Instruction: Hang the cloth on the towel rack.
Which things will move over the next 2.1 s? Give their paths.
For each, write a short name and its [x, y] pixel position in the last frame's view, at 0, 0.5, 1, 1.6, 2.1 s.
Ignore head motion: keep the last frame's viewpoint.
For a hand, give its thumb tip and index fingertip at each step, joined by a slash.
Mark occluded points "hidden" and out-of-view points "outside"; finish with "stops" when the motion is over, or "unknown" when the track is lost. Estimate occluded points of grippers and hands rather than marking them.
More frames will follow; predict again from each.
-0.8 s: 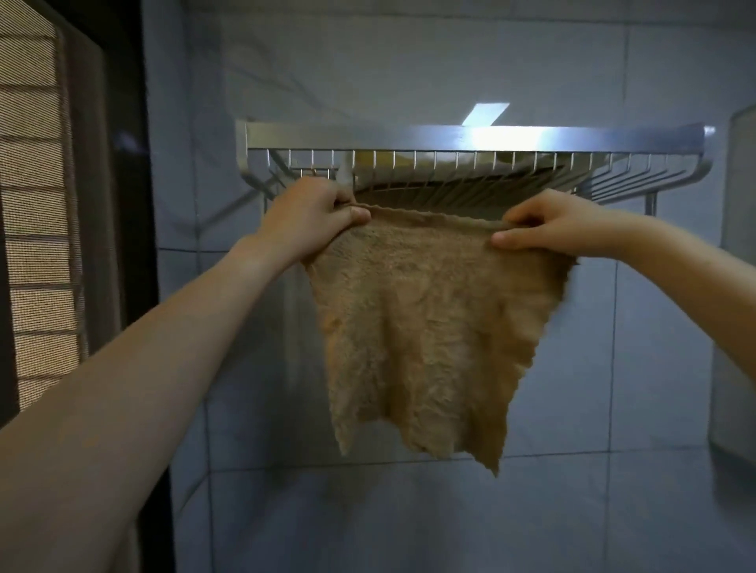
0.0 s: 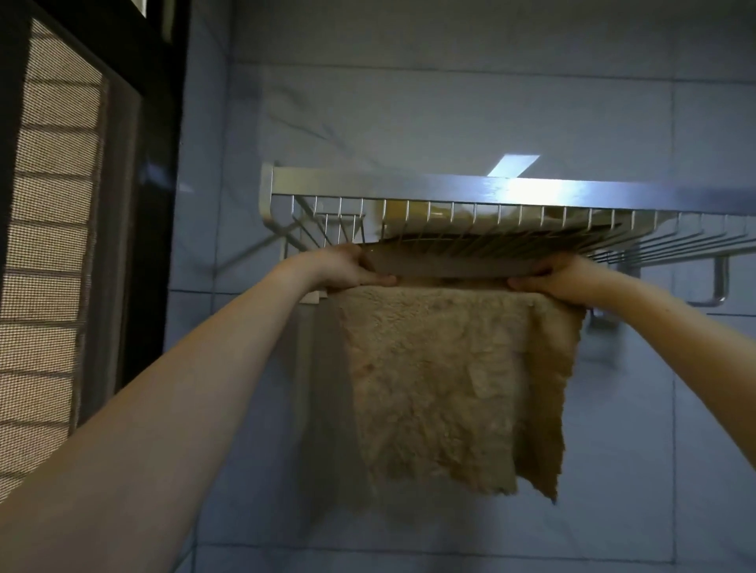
brown cloth: [455, 366] [447, 367] [452, 360] [449, 351] [442, 344]
left hand: [400, 281]/[372, 283] [394, 288]/[382, 290] [366, 267]/[367, 273] [356, 258]/[361, 262] [358, 280]/[349, 303]
right hand: [507, 284]/[511, 280] [520, 284]/[519, 299] [523, 277]/[522, 287] [518, 276]/[527, 299] [511, 304]/[511, 303]

